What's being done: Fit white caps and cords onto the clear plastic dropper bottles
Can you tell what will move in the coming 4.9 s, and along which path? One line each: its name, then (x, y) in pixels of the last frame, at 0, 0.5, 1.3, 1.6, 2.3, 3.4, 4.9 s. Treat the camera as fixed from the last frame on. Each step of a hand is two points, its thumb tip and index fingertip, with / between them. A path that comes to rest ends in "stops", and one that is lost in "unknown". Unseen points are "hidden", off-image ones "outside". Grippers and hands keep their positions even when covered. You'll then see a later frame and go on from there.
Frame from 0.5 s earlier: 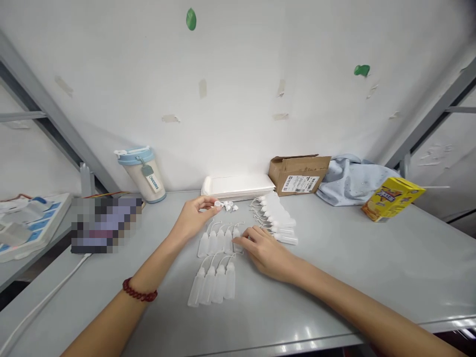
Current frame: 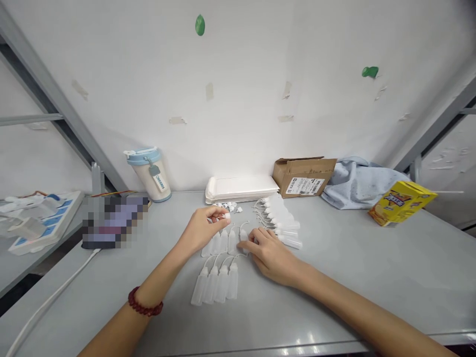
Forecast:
clear plastic dropper bottle: (244, 241) (267, 227) (258, 226) (260, 228) (261, 229) (262, 234) (262, 236)
small white cap: (227, 215) (236, 223) (245, 224) (247, 226) (251, 229) (251, 234) (252, 235)
left hand: (231, 219)/(229, 214) (240, 222)/(239, 226) (248, 223)/(249, 231) (250, 225)/(248, 239) (252, 229)/(255, 233) (253, 237)/(247, 254) (257, 235)/(254, 253)
right hand: (257, 250)/(239, 248) (267, 230)/(260, 222) (269, 225)/(263, 222) (267, 227)/(262, 225) (272, 222)/(266, 232) (271, 221)/(274, 238) (268, 232)/(265, 242)

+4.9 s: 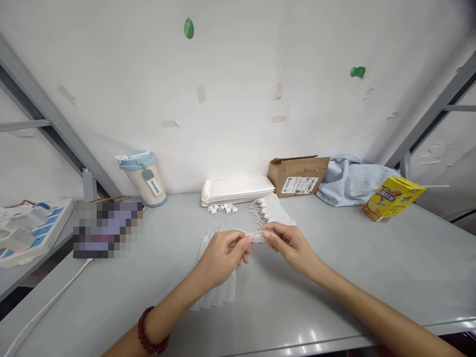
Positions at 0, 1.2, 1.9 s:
clear plastic dropper bottle: (258, 237) (263, 237) (288, 240)
small white cap: (248, 236) (252, 238) (276, 238)
left hand: (253, 236)/(251, 255) (258, 241)/(250, 255) (253, 246)/(244, 233)
right hand: (263, 232)/(261, 243) (271, 223)/(276, 242) (287, 225)/(284, 226)

